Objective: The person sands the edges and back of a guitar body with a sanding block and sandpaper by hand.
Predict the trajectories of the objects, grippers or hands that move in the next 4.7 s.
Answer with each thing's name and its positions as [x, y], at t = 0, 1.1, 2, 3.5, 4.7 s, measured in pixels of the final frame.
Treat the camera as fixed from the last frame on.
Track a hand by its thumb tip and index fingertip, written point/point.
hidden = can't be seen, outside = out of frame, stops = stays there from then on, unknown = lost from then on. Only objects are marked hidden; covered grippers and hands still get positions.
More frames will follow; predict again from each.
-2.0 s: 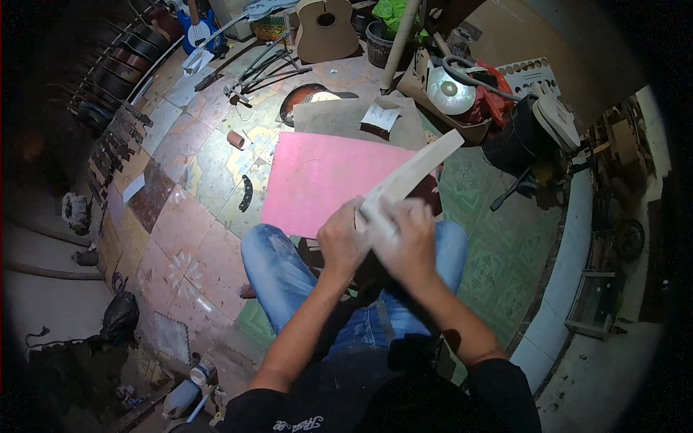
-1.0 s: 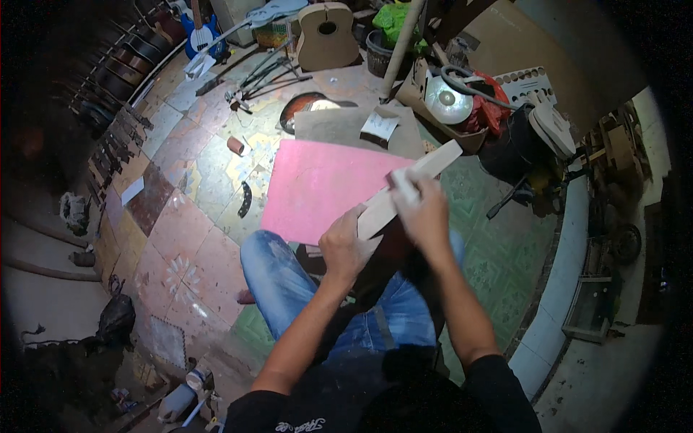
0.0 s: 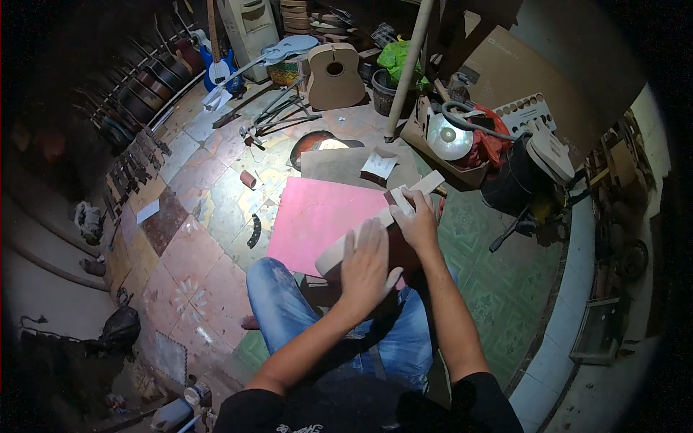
unfinished wooden guitar body: [381, 235] [389, 231] [390, 238] stops
left hand: [396, 271]/[379, 229] [374, 249]/[361, 229] [379, 263]/[368, 238] [376, 269]/[370, 243] [371, 266]/[365, 242]
right hand: [393, 209]/[405, 191] [418, 248]/[415, 249] [406, 247]/[402, 230] [411, 244]/[404, 234] [401, 248]/[392, 235]

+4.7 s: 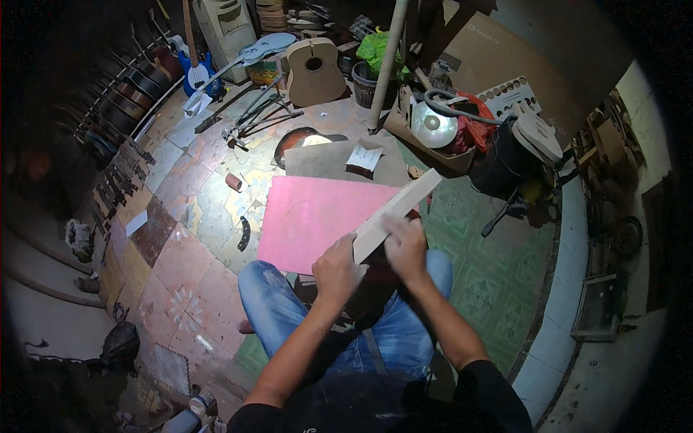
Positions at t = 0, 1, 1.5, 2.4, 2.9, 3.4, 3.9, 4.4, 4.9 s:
small folded sandpaper: [390, 222] [367, 241] [355, 245] [358, 245] [373, 235] [393, 219] [379, 233] [368, 241] [394, 218]
right hand: [389, 240]/[378, 227] [383, 247]/[371, 237] [380, 247]/[366, 237] [382, 244]/[369, 233] [380, 255]/[366, 242] [392, 242]/[380, 229] [387, 244]/[377, 231] [380, 247]/[370, 235] [392, 236]/[383, 223]

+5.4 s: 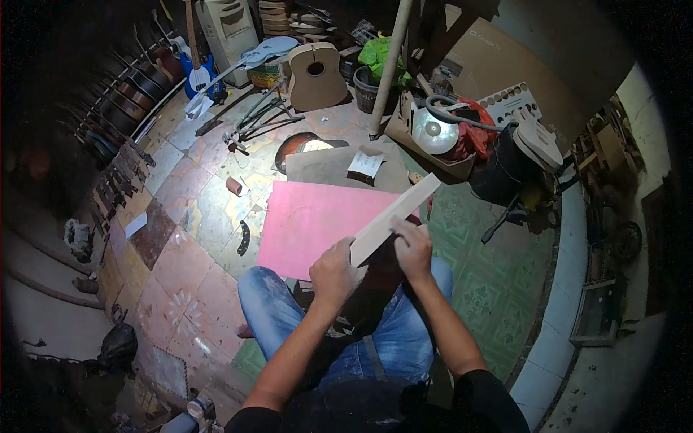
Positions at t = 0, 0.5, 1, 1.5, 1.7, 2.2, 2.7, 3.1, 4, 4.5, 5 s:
unfinished wooden guitar body: [379, 233] [373, 232] [373, 232] [377, 232] [376, 232] [373, 230] [374, 232] [374, 235] [378, 235] [376, 232] [360, 237]
small folded sandpaper: [395, 224] [370, 248] [376, 238] [394, 221] [391, 227] [369, 245] [376, 235] [380, 233] [397, 219] [431, 188] hidden
left hand: [361, 263]/[350, 240] [360, 265]/[347, 241] [359, 264]/[347, 241] [360, 262]/[347, 241] [361, 261]/[348, 239] [358, 262]/[346, 242] [360, 263]/[348, 242] [363, 267]/[351, 244] [363, 263]/[351, 242] [358, 257]/[344, 235] [361, 259]/[311, 233]
right hand: [397, 242]/[387, 230] [386, 253]/[375, 241] [387, 252]/[377, 240] [394, 241]/[385, 228] [395, 240]/[386, 228] [387, 249]/[376, 237] [383, 251]/[372, 238] [392, 246]/[379, 231] [400, 237]/[389, 221] [431, 201]/[424, 182] unknown

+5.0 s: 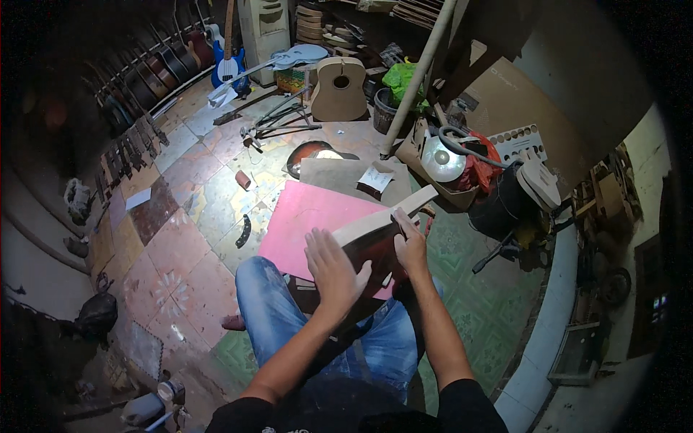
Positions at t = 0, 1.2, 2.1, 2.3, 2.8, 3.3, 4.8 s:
unfinished wooden guitar body: [369, 241] [363, 238] [364, 244] [365, 242] [359, 245] [351, 226] [366, 202]
small folded sandpaper: hidden [395, 214] [398, 220] [399, 221] [396, 220] [394, 202] [366, 208]
left hand: [366, 262]/[325, 229] [351, 255]/[337, 233] [336, 247]/[325, 237] [340, 240]/[332, 236] [334, 265]/[323, 242] [328, 259]/[317, 223] [354, 231]/[341, 197]

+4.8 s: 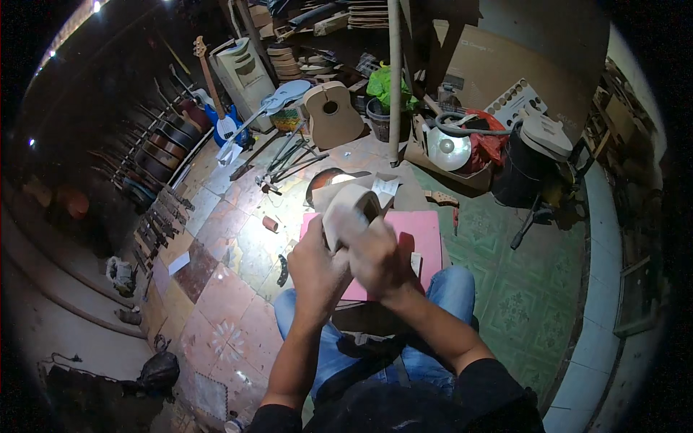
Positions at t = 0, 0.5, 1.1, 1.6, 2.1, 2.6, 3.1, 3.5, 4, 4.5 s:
unfinished wooden guitar body: [351, 216] [354, 228] [344, 232] [345, 240] [340, 257] [329, 265] [335, 264] [338, 267] stops
small folded sandpaper: [349, 222] [372, 198] [366, 201] [366, 204] [370, 226] [370, 240] [381, 238] [386, 241] [371, 254] [369, 253]
left hand: [346, 245]/[329, 219] [355, 253]/[337, 228] [343, 265]/[319, 233] [339, 279]/[317, 243] [337, 285]/[312, 251] [305, 303]/[294, 267] [310, 303]/[302, 268] [318, 312]/[309, 275] stops
right hand: [360, 235]/[338, 217] [379, 223]/[360, 200] [368, 228]/[357, 200] [366, 232]/[359, 205] [378, 245]/[371, 220] [383, 252]/[368, 238] [386, 253]/[372, 242] [396, 248]/[384, 236] [391, 257]/[378, 244] [387, 260]/[374, 249]

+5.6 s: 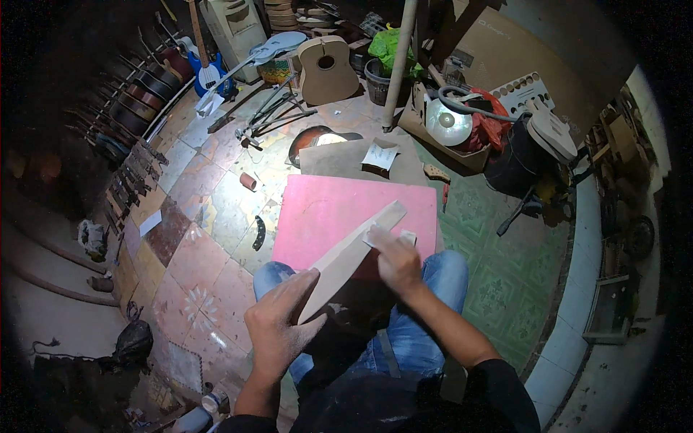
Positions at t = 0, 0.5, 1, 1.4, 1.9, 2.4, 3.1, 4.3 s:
unfinished wooden guitar body: [343, 261] [336, 258] [337, 258] [338, 258] [330, 254] [330, 255] [343, 264] [338, 286]
small folded sandpaper: [374, 235] [367, 232] [375, 230] [393, 214] [361, 239] [355, 245] [391, 220] [400, 265]
right hand: [398, 243]/[386, 225] [385, 245]/[373, 229] [386, 242]/[372, 227] [395, 231]/[384, 215] [381, 252]/[365, 234] [370, 258]/[356, 240] [394, 235]/[395, 217] [389, 251]/[399, 255]

